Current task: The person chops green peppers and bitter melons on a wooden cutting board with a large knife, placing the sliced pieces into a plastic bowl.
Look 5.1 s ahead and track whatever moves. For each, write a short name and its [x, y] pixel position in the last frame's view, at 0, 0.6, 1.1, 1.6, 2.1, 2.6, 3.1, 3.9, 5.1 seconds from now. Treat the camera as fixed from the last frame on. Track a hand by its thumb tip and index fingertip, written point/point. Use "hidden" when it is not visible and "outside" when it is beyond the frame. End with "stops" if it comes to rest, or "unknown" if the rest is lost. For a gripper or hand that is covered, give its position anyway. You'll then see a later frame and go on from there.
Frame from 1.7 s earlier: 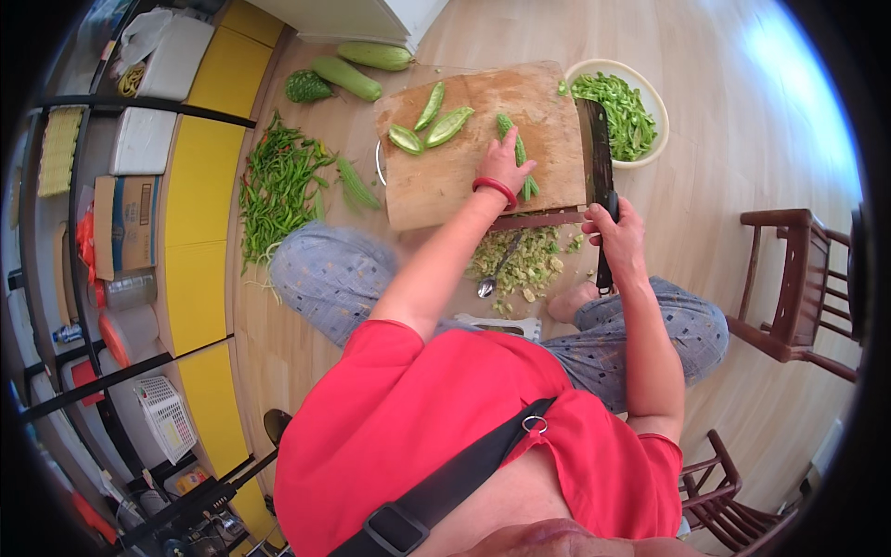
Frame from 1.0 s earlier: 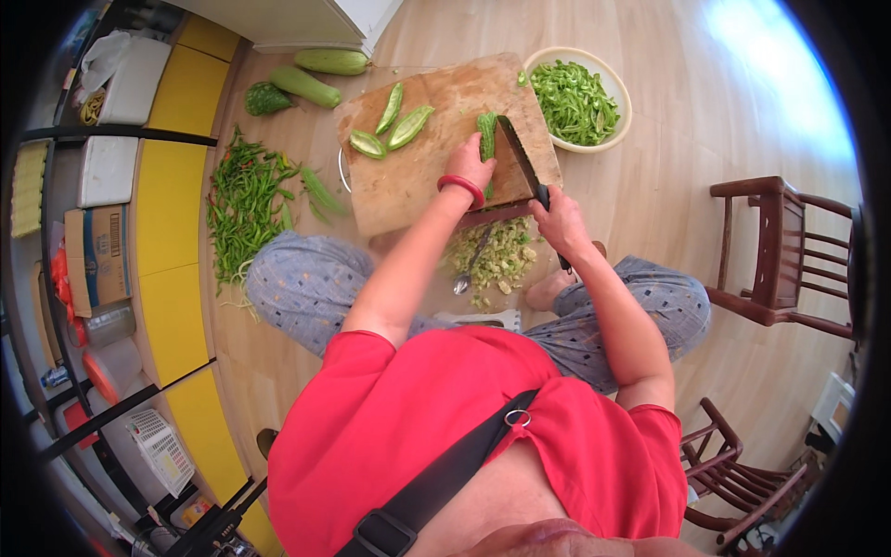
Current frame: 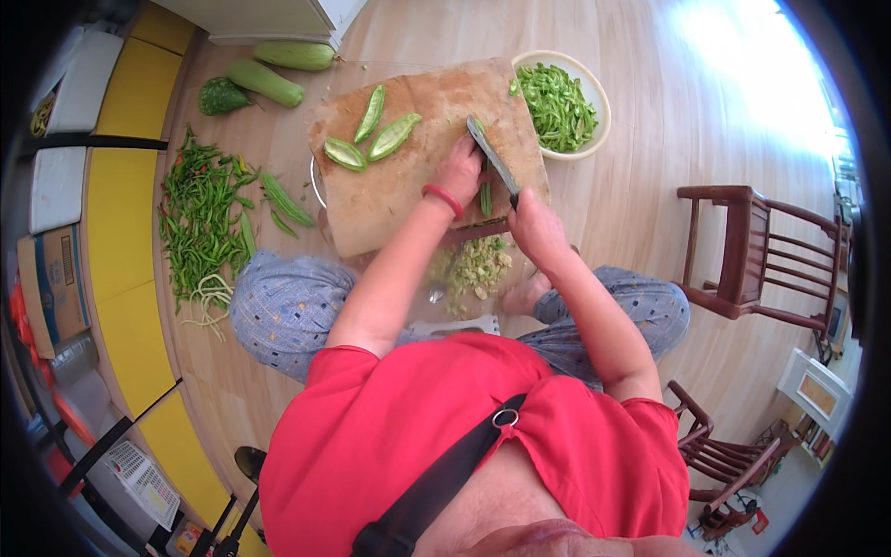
large kitchen knife: [496, 163] [489, 147] [489, 158] [487, 165] [483, 156] [482, 147] [481, 147] [483, 147] [484, 157]
left hand: [488, 173]/[486, 143] [487, 174]/[486, 141] [489, 175]/[488, 144] [488, 174]/[486, 147] [487, 175]/[485, 151] [489, 174]/[488, 152] [488, 172]/[487, 151] [487, 191]/[489, 171] [489, 192]/[491, 166]
right hand: [514, 207]/[524, 204] [505, 190]/[515, 190] [510, 202]/[519, 201] [507, 210]/[518, 204] [507, 201]/[516, 197] [507, 193]/[515, 189] [508, 197]/[515, 193] [505, 196]/[512, 189] [506, 206]/[514, 202]

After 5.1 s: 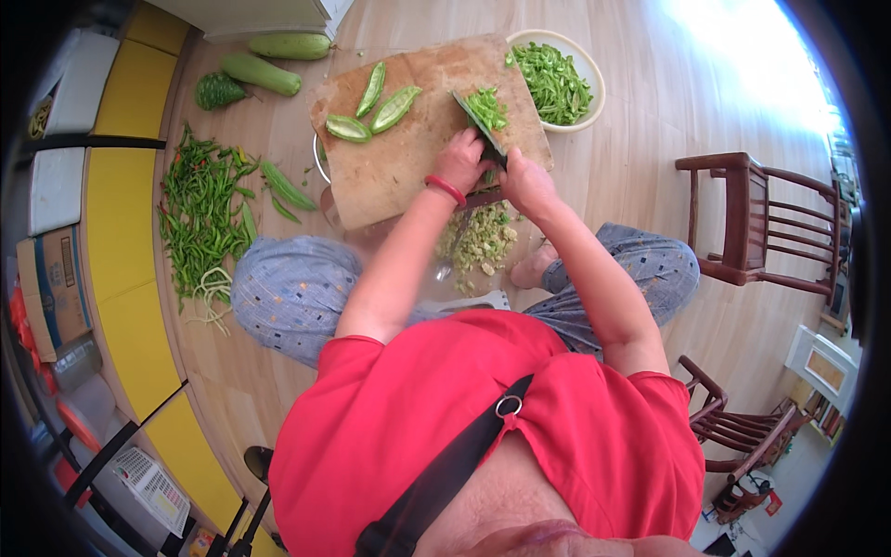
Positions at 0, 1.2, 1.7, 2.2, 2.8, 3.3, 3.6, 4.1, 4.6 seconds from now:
large kitchen knife: [480, 128] [486, 148] [486, 148] [488, 152] [487, 148] [486, 154] stops
left hand: [488, 163]/[488, 138] [487, 164]/[485, 147] [485, 162]/[484, 148] [485, 159]/[480, 148] [484, 173]/[484, 167] stops
right hand: [506, 175]/[513, 170] [510, 190]/[519, 184] [509, 191]/[519, 183] [509, 194]/[520, 186] [509, 191]/[518, 183] [509, 196]/[519, 188] stops

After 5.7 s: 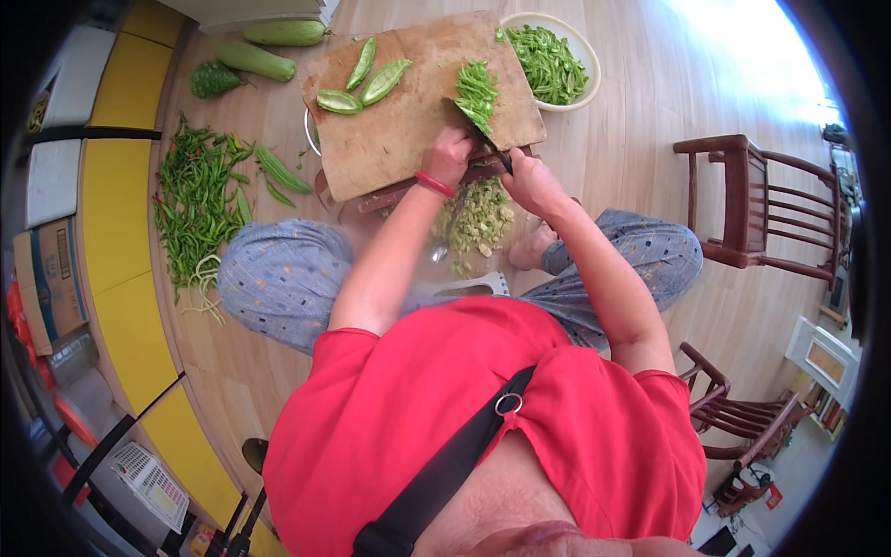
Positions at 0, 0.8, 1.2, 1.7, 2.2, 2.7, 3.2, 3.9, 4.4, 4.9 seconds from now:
large kitchen knife: [482, 135] [474, 130] [467, 152] [500, 72] [492, 132] [553, 105] [516, 104] [492, 113] stops
large bitter melon half: [384, 81] [384, 81] [384, 81] [389, 62] [425, 79] [454, 112] stops
narrow bitter melon half: [362, 63] [362, 63] [362, 63] [362, 63] [362, 63] [362, 63] [425, 87] [442, 106] [449, 110] [449, 110]
short bitter melon half: [338, 100] [338, 100] [338, 100] [338, 100] [338, 100] [338, 100] [338, 100] [338, 100] [345, 88] [453, 97]
pile of bitter melon slices: [476, 92] [476, 92] [476, 92] [500, 47] hidden hidden hidden hidden hidden hidden
left hand: [468, 148]/[470, 146] [460, 137]/[459, 138] [376, 95]/[362, 77] [374, 90]/[365, 89] [413, 95]/[414, 99] [413, 105]/[400, 97] [414, 105]/[408, 97] [426, 123]/[406, 113] [355, 101]/[344, 100] [438, 118]/[425, 104]
right hand: [505, 176]/[515, 168] [504, 169]/[512, 164] [512, 179]/[512, 172] [531, 104]/[536, 101] [540, 155]/[544, 150] [576, 152]/[585, 153] [543, 149]/[552, 144] [523, 155]/[530, 149] stops

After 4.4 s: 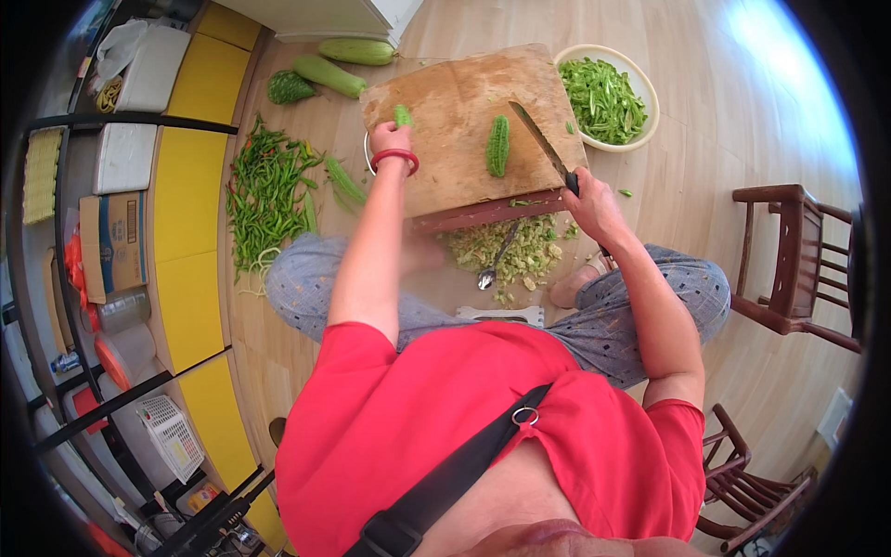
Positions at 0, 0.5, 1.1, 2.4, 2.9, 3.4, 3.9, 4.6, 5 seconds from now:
large kitchen knife: [544, 145] [544, 150] [526, 153] [513, 146] [511, 144] stops
short bitter melon half: [401, 118] [497, 136] [498, 134] [499, 148] [499, 148] [501, 147] [505, 150] [501, 154] [507, 158]
left hand: [415, 128]/[406, 126] [491, 152]/[480, 137] [503, 162]/[502, 135] [509, 166]/[505, 141] [508, 162]/[503, 140] [509, 165]/[504, 144] [511, 164]/[506, 148] [511, 163]/[506, 147] [509, 168]/[507, 157]
right hand: [566, 190]/[576, 186] [565, 197]/[574, 190] [544, 197]/[556, 191] [551, 188]/[560, 179] [549, 185]/[558, 176] [545, 183]/[554, 174] stops

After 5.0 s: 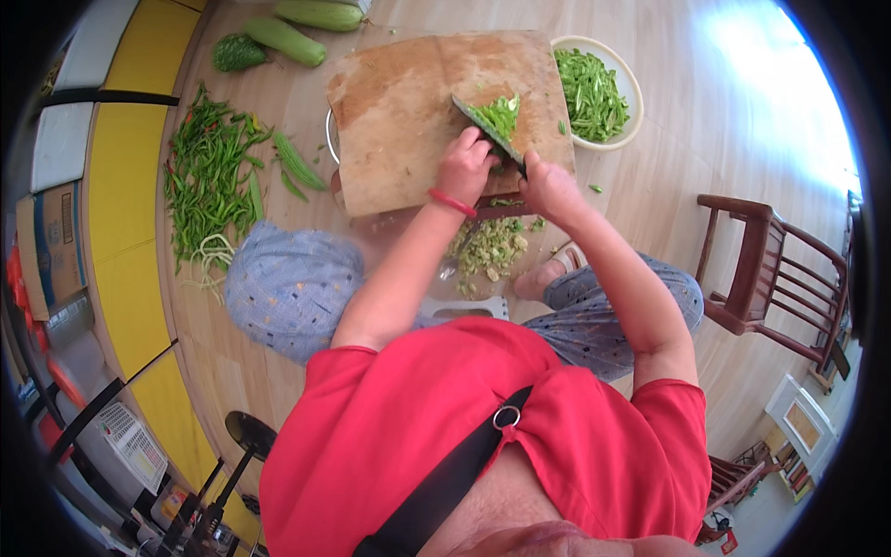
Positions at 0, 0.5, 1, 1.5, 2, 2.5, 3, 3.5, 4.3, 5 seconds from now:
large kitchen knife: [490, 132] [488, 135] [492, 148] [493, 154] [496, 158] [484, 140] [497, 160] [493, 153] [500, 163] [500, 148]
right hand: [525, 181]/[534, 175] [527, 183]/[535, 177] [531, 197]/[539, 186] [530, 204]/[542, 194] [535, 206]/[544, 197] [520, 187]/[527, 177] [536, 211]/[546, 202] [527, 203]/[541, 192] [538, 213]/[550, 201] [532, 195]/[542, 186]

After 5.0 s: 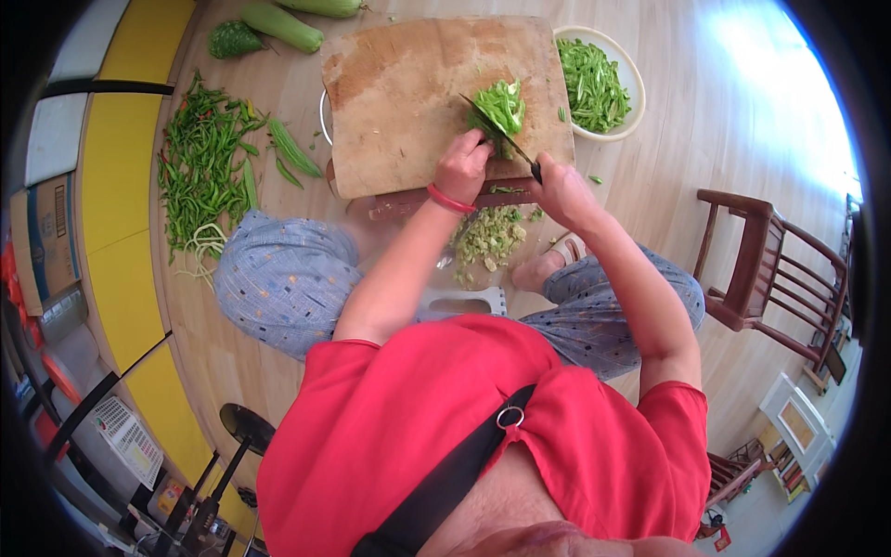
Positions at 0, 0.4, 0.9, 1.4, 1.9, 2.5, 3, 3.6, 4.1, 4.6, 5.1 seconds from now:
large kitchen knife: [503, 135] [509, 154] [500, 136] [504, 153] [499, 147] [492, 135] [497, 144] [501, 145] [496, 150] [474, 130] [497, 138]
short bitter melon half: [494, 143] [494, 150] [493, 145] [492, 150] [487, 145] [489, 146] [488, 147] [488, 146] [485, 149] [476, 145] [483, 144]
left hand: [486, 150]/[492, 144] [486, 150]/[493, 147] [485, 150]/[489, 147] [483, 152]/[490, 147] [480, 149]/[487, 145] [476, 149]/[484, 148] [478, 150]/[485, 146] [477, 150]/[483, 145] [474, 152]/[480, 145] [466, 145]/[472, 142] [475, 144]/[480, 136]
right hand: [533, 184]/[545, 176] [550, 206]/[560, 197] [532, 184]/[543, 176] [541, 202]/[550, 191] [539, 196]/[550, 187] [524, 180]/[534, 174] [534, 189]/[544, 182] [535, 193]/[548, 184] [533, 196]/[545, 187] [507, 176]/[516, 165] [534, 188]/[545, 180]

